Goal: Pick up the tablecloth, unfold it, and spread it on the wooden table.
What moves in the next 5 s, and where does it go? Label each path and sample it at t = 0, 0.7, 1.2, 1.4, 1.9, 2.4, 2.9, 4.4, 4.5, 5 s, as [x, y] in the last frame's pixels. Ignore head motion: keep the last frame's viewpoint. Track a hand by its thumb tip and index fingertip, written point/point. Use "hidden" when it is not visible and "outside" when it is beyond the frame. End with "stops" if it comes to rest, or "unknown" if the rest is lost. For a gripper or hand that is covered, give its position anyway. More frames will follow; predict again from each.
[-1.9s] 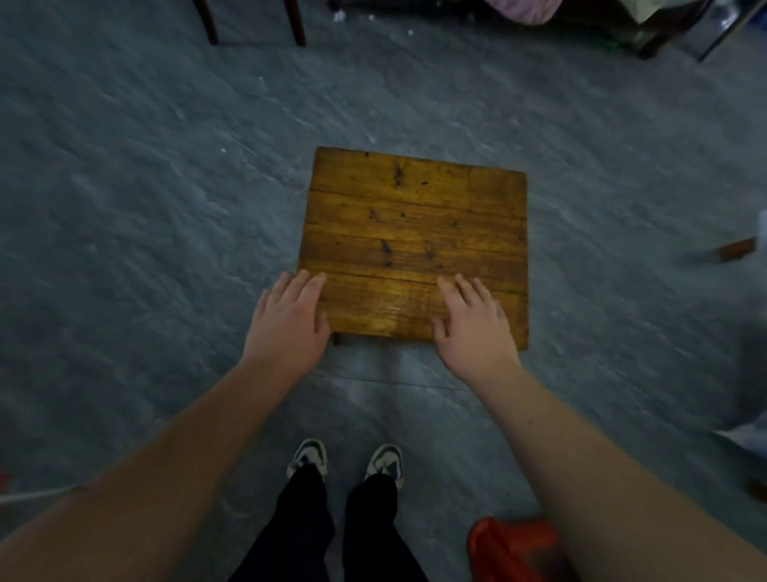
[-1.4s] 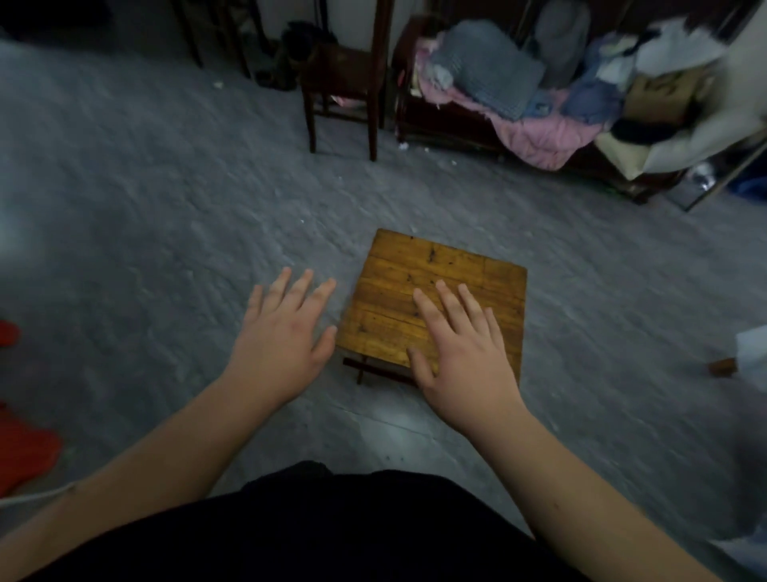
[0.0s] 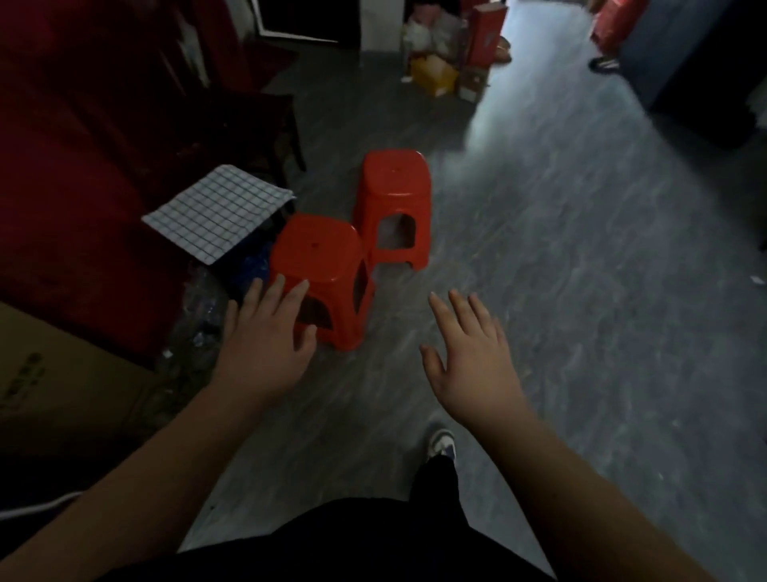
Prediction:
white tablecloth with black grid: [219, 212] [219, 212] [219, 212] [219, 212] [219, 212] [221, 214] [215, 206] [560, 562] outside outside
left hand: [314, 322]/[299, 276] [257, 234]/[226, 209] [183, 179]/[165, 167] [178, 187]/[164, 180] [202, 242]/[184, 240] [197, 246]/[186, 252] [189, 236]/[177, 232] outside outside outside
right hand: [424, 345]/[437, 294] [333, 189]/[317, 156] [247, 155]/[230, 132] [237, 156]/[226, 137] [258, 193]/[255, 183] [269, 195]/[275, 192] [260, 185]/[256, 184] [430, 428]/[413, 456] [544, 513]/[539, 555] outside

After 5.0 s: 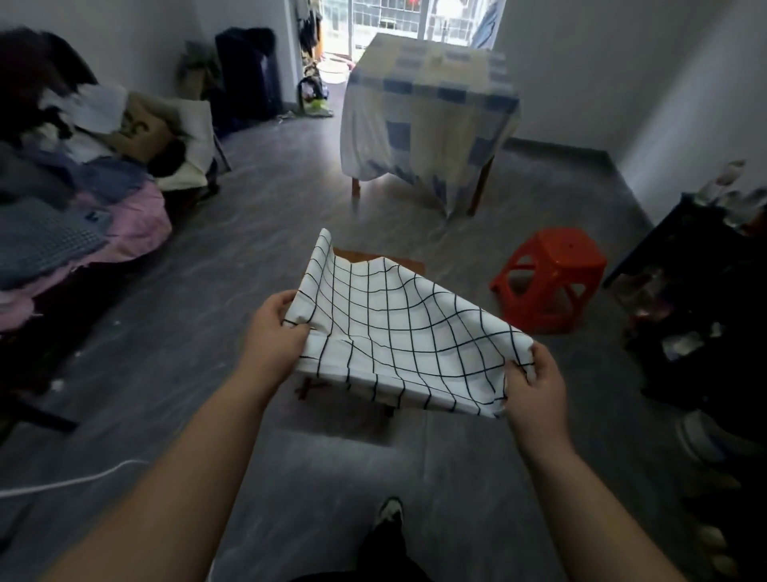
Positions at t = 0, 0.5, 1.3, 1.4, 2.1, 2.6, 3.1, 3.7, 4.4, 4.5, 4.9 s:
white tablecloth with black grid: [401, 336] [351, 227] [329, 171] [332, 172] [322, 173] [326, 150] [325, 166] [349, 197] [323, 183] stops
left hand: [307, 328]/[309, 296] [281, 238]/[283, 209] [287, 153]/[288, 133] [293, 143]/[294, 120] [334, 135]/[327, 122] [327, 137]/[321, 113] [347, 165]/[346, 149] [311, 155]/[323, 154] [320, 178]/[323, 176] [319, 180]/[323, 177] [317, 174]/[323, 166]
right hand: [507, 364]/[508, 338] [434, 247]/[432, 234] [391, 212]/[394, 205] [391, 218]/[395, 210] [338, 173]/[344, 166] [353, 148]/[346, 146] [356, 149]/[348, 152] [416, 169]/[410, 183] [314, 216]/[332, 204] [320, 222]/[335, 205] [360, 211]/[351, 202]

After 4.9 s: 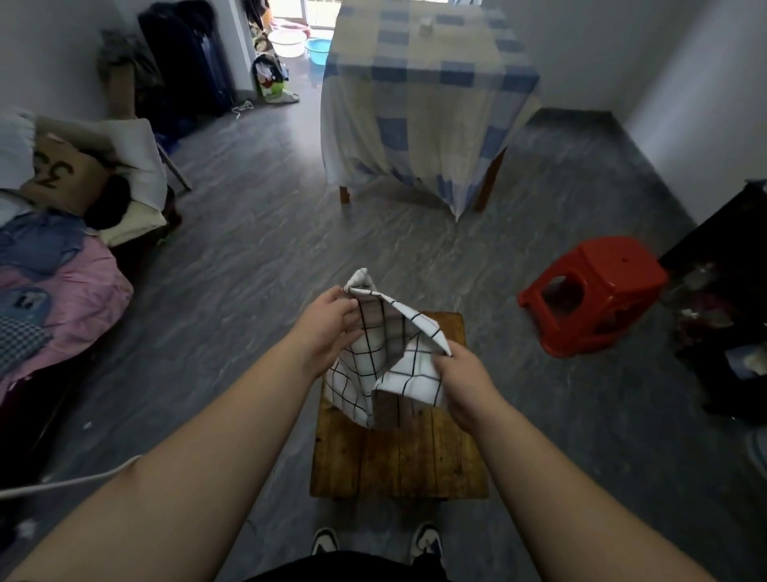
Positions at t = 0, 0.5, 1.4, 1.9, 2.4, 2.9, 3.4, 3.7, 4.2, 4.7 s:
white tablecloth with black grid: [383, 354] [374, 319] [320, 272] [314, 300] [312, 352] [360, 302] [345, 293] [341, 290] [343, 309] [366, 259]
left hand: [357, 308]/[364, 292] [327, 320]/[328, 312] [260, 185]/[258, 166] [268, 173]/[269, 159] [278, 189]/[278, 176] [257, 192]/[262, 175] [189, 179]/[190, 185] [225, 181]/[225, 193] [232, 241]/[224, 229] [221, 186]/[225, 171]
right hand: [436, 364]/[418, 347] [433, 284]/[412, 276] [469, 289]/[470, 303] [314, 192]/[331, 210] [330, 261]/[355, 282] [483, 192]/[477, 213] [627, 236]/[619, 227] [576, 248]/[562, 226] [533, 253]/[527, 221] [593, 169]/[573, 155]

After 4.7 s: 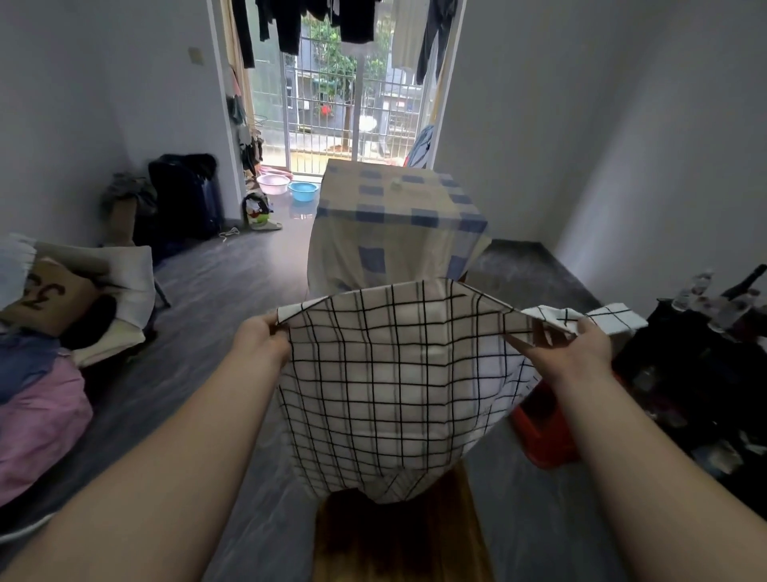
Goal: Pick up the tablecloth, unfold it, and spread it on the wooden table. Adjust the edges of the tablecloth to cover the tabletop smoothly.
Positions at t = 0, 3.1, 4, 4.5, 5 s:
white tablecloth with black grid: [401, 384] [391, 569] [392, 550] [392, 540] [393, 522]
left hand: [274, 323]/[281, 312] outside unknown
right hand: [567, 314]/[551, 304] outside unknown

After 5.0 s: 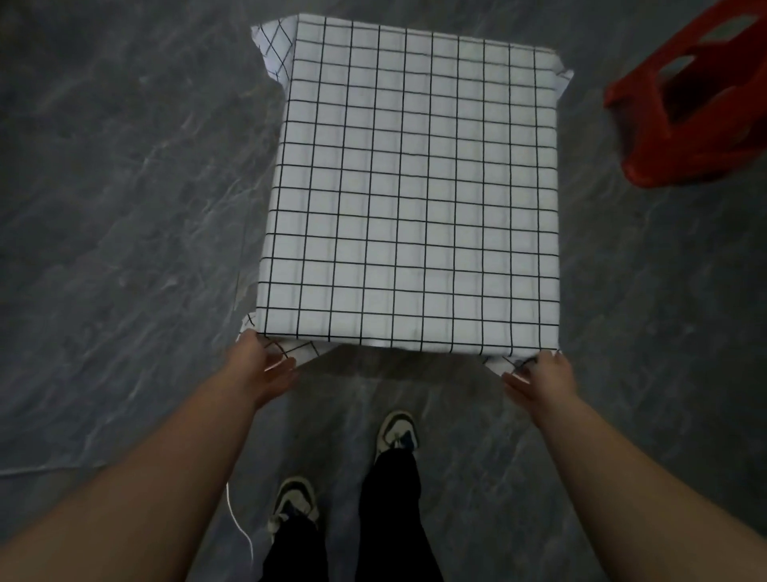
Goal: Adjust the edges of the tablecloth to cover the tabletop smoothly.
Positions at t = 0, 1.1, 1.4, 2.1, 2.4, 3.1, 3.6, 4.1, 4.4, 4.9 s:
left hand: [267, 333]/[276, 336] [371, 348]/[401, 310] [397, 354]/[406, 307] [379, 354]/[402, 298] [478, 371]/[496, 314] [509, 353]/[537, 315] [520, 360]/[541, 313] [532, 314]/[535, 278] [534, 301]/[531, 273] [554, 228]/[552, 193]
right hand: [533, 359]/[528, 353] [480, 363]/[460, 317] [470, 368]/[461, 320] [481, 357]/[482, 308] [525, 375]/[566, 330] [537, 364]/[528, 360] [553, 369]/[579, 329] [556, 308]/[547, 287] [552, 300]/[547, 287] [556, 226]/[554, 214]

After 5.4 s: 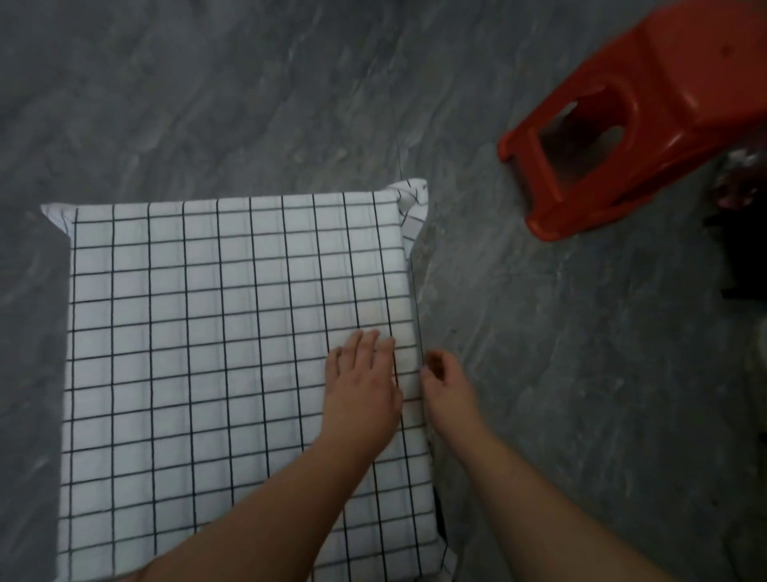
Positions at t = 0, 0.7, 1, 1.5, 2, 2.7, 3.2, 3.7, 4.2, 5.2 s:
white tablecloth with black grid: [243, 384] [248, 337] [247, 334] [249, 329] [253, 331] [252, 344] [257, 354] [245, 355] stops
left hand: [390, 381]/[387, 338] [403, 232]/[389, 196] [402, 228]/[388, 192] [401, 225]/[386, 193] [401, 225]/[383, 196] [407, 224]/[384, 191] [388, 221]/[380, 190] [294, 263]/[278, 227] [201, 271]/[188, 239] [19, 264]/[28, 224]
right hand: [421, 369]/[421, 352] [424, 195]/[431, 192] [413, 184]/[412, 201] [421, 194]/[414, 195] [397, 202]/[383, 196] [397, 228]/[381, 218] [406, 220]/[401, 190] [347, 244]/[341, 207] [317, 254]/[320, 217] [83, 275]/[90, 230]

